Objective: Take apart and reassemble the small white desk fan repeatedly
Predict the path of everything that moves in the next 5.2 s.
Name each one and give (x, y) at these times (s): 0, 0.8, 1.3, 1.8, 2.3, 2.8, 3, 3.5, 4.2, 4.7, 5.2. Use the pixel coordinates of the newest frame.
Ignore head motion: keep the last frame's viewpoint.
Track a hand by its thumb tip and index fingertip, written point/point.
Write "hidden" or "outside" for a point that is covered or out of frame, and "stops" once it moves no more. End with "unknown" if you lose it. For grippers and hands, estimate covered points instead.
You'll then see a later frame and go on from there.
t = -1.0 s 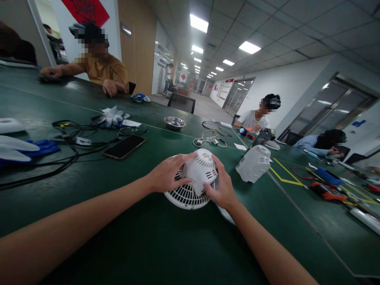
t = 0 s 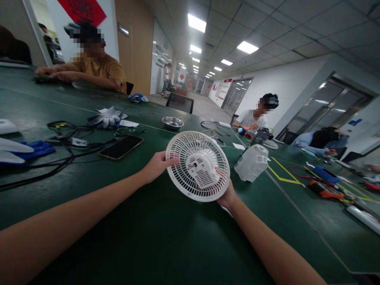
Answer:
white vented motor cover: (206, 165) (227, 159) (231, 164) (231, 167) (231, 167) (231, 167) hidden hidden hidden hidden hidden
white vented motor cover: hidden hidden hidden hidden hidden hidden hidden hidden (265, 149) (223, 159) hidden
stack of nested white motor covers: (252, 163) (252, 163) (252, 163) (256, 161) (261, 152) (244, 153) (253, 157) (253, 159) (254, 160) (251, 163) (251, 163)
left hand: (179, 159)/(180, 158) (181, 164)/(180, 165) (179, 164)/(177, 167) stops
right hand: (217, 167)/(201, 168) (224, 165)/(237, 154) (231, 166)/(237, 157) (246, 166)/(264, 163) (247, 159)/(263, 160) (235, 161)/(249, 159) (244, 161)/(258, 161) (250, 160)/(265, 159) (255, 159)/(274, 156) (221, 166)/(227, 159) unknown

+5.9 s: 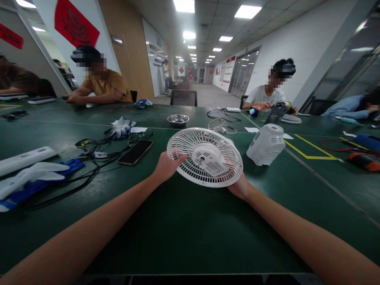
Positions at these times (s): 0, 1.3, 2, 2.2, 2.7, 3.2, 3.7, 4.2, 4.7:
white round fan grille with motor: (204, 158) (195, 178) (195, 179) (195, 179) (194, 184) (194, 189) (194, 190) (195, 190) (199, 183)
white vented motor cover: hidden (226, 150) (208, 156) (206, 158) (207, 161) (208, 164) (206, 165) stops
left hand: (187, 156)/(185, 154) (183, 155)/(184, 151) (185, 155)/(184, 151) (184, 155)/(185, 151) (196, 177)/(198, 156) (197, 179)/(198, 161) (197, 181)/(199, 161) (197, 183)/(199, 159) (197, 188)/(195, 145)
right hand: (224, 159)/(216, 158) (226, 159)/(234, 144) (214, 168)/(223, 146) (211, 172)/(218, 149) (214, 175)/(217, 151) (211, 176)/(214, 152) (210, 177)/(211, 151) (208, 179)/(212, 152) (214, 186)/(213, 154)

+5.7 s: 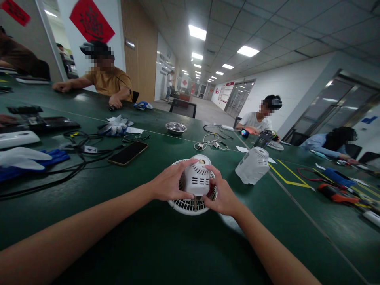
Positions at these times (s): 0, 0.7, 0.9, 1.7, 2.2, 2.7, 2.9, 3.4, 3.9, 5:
white round fan grille with motor: (191, 192) (191, 184) (191, 184) (202, 170) (198, 177) (197, 178) stops
white vented motor cover: (197, 177) (204, 169) (204, 169) (208, 167) (220, 165) (231, 164) (235, 163) (232, 168) (231, 170) hidden
left hand: (192, 198)/(196, 159) (176, 159)/(176, 160) (177, 161)/(176, 165) (181, 162)/(178, 156) (185, 167)/(183, 168) (184, 168)/(182, 170) stops
right hand: (203, 199)/(205, 166) (220, 174)/(223, 157) (212, 182)/(218, 159) (218, 171)/(204, 172) unknown

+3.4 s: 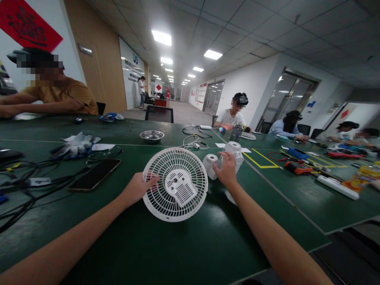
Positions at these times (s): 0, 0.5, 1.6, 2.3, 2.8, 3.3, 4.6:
white vented motor cover: hidden hidden hidden (238, 147) (205, 156) (204, 163) (197, 163)
right hand: (216, 163)/(220, 153) (224, 164)/(236, 160) (229, 158)/(242, 155) (233, 154)/(247, 149) (208, 165)/(216, 155) (206, 171)/(209, 166) unknown

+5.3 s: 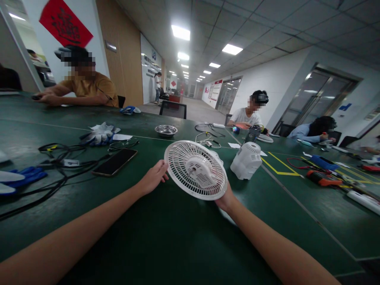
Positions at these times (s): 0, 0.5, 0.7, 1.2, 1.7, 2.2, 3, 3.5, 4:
white round fan grille with motor: (195, 169) (182, 185) (179, 188) (180, 187) (180, 188) (179, 191) (176, 198) stops
white vented motor cover: (216, 160) (216, 160) (216, 160) (210, 163) (210, 161) (187, 172) (185, 177) stops
left hand: (169, 163)/(172, 166) (167, 161)/(176, 168) (171, 168)/(175, 170) (170, 168)/(173, 170) (169, 167)/(168, 160) (175, 177)/(179, 166) (179, 191)/(180, 172) (181, 189)/(180, 173) (181, 188)/(180, 175)
right hand: (212, 171)/(207, 169) (199, 184)/(206, 167) (201, 182)/(203, 168) (215, 172)/(221, 157) (216, 165)/(217, 160) (196, 187)/(204, 162) (197, 191)/(200, 164) (194, 189)/(200, 162) (194, 189)/(198, 162)

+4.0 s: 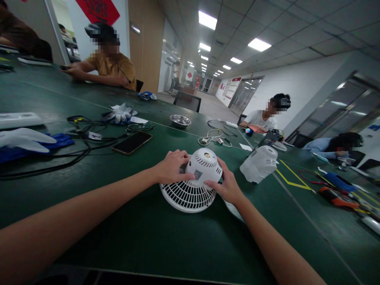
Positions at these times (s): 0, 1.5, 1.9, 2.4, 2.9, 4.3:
white round fan grille with motor: (188, 187) (190, 186) (190, 186) (190, 186) (191, 180) (205, 169)
white vented motor cover: (204, 168) (199, 170) (200, 170) (202, 170) (205, 167) (241, 161)
left hand: (195, 178)/(194, 166) (194, 192)/(199, 147) (194, 191)/(202, 153) (194, 188)/(201, 152) (183, 154)/(182, 150) (190, 162)/(188, 165)
right hand: (206, 181)/(214, 156) (205, 191)/(213, 160) (205, 191)/(212, 161) (205, 191)/(213, 157) (210, 186)/(221, 155) (235, 166)/(244, 156)

